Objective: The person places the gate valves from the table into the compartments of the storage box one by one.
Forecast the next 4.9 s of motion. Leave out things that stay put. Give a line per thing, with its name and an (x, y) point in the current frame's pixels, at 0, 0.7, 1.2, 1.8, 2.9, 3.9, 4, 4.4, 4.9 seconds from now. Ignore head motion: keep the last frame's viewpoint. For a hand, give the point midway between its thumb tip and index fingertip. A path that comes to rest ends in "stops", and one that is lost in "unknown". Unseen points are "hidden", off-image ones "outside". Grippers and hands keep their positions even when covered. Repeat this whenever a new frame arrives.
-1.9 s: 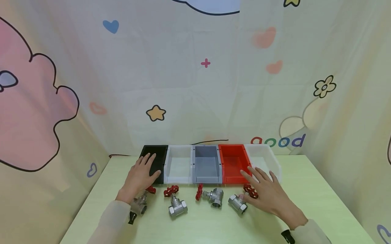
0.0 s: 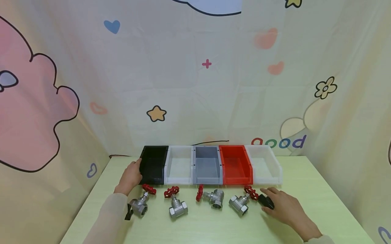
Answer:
black gate valve with red handwheel: (268, 201) (267, 201) (267, 201) (269, 198) (271, 182) (268, 169) (268, 168) (265, 165) (263, 163)
right hand: (259, 195) (259, 196) (261, 198) (263, 194) (266, 181) (264, 170) (264, 168) (261, 165) (260, 163)

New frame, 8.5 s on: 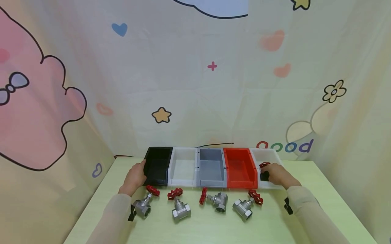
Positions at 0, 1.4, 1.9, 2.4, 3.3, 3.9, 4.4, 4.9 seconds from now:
right hand: (262, 172) (260, 161) (260, 163) (256, 170) (245, 189) (239, 199) stops

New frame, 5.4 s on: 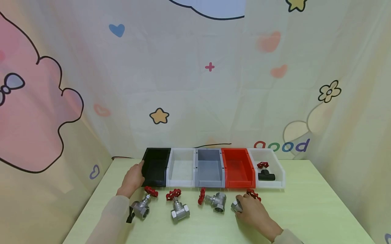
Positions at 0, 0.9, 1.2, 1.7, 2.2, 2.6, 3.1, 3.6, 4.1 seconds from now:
silver gate valve with red handwheel: (241, 205) (243, 203) (243, 200) (246, 195) (245, 186) (244, 180) (244, 174) (243, 170) (241, 167)
right hand: (236, 201) (238, 200) (238, 198) (241, 193) (240, 184) (239, 180) (239, 176) (239, 171) (238, 167)

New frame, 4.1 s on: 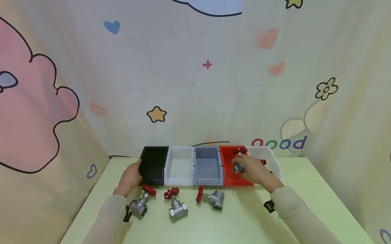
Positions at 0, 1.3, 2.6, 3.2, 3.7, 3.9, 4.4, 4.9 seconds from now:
silver gate valve with red handwheel: (239, 165) (235, 167) (232, 171) stops
right hand: (236, 165) (232, 165) (229, 168) (230, 163) (231, 159) (231, 159) (231, 161) (225, 167)

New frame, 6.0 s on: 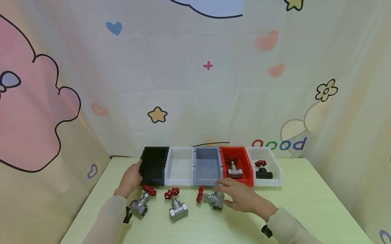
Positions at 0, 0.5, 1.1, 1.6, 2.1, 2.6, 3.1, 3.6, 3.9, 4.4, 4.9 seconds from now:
silver gate valve with red handwheel: (214, 199) (214, 199) (213, 199) (213, 199) (214, 199) (213, 200) (213, 197) (214, 190) (215, 187) (215, 179) (215, 173)
right hand: (219, 192) (218, 198) (217, 201) (217, 202) (216, 202) (215, 203) (215, 200) (217, 194) (218, 191) (218, 185) (217, 178)

